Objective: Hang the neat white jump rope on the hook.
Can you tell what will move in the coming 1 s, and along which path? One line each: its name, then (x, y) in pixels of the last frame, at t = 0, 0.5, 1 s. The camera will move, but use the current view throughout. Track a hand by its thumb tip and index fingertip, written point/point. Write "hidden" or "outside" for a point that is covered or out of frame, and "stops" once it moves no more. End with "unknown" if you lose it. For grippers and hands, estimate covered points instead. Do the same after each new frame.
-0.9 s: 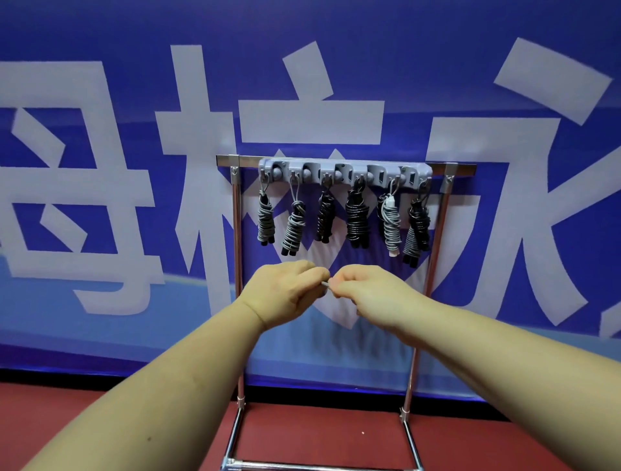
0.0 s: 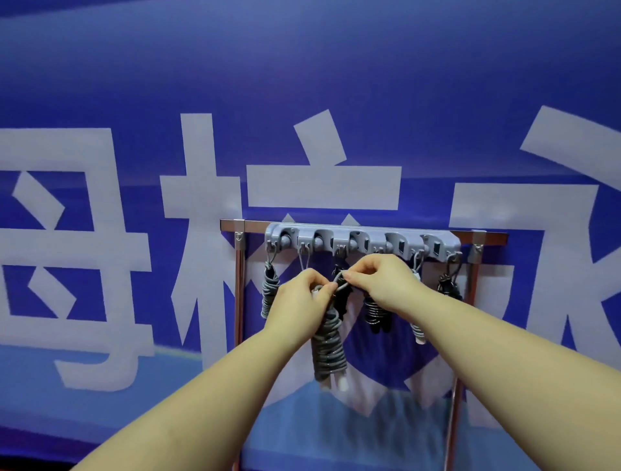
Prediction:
coiled white jump rope: (328, 342) (336, 296) (350, 297)
left hand: (334, 280)/(330, 290) (331, 244)/(328, 253) (332, 250)/(332, 258)
right hand: (341, 272)/(343, 279) (337, 239)/(345, 246) (341, 244)/(348, 249)

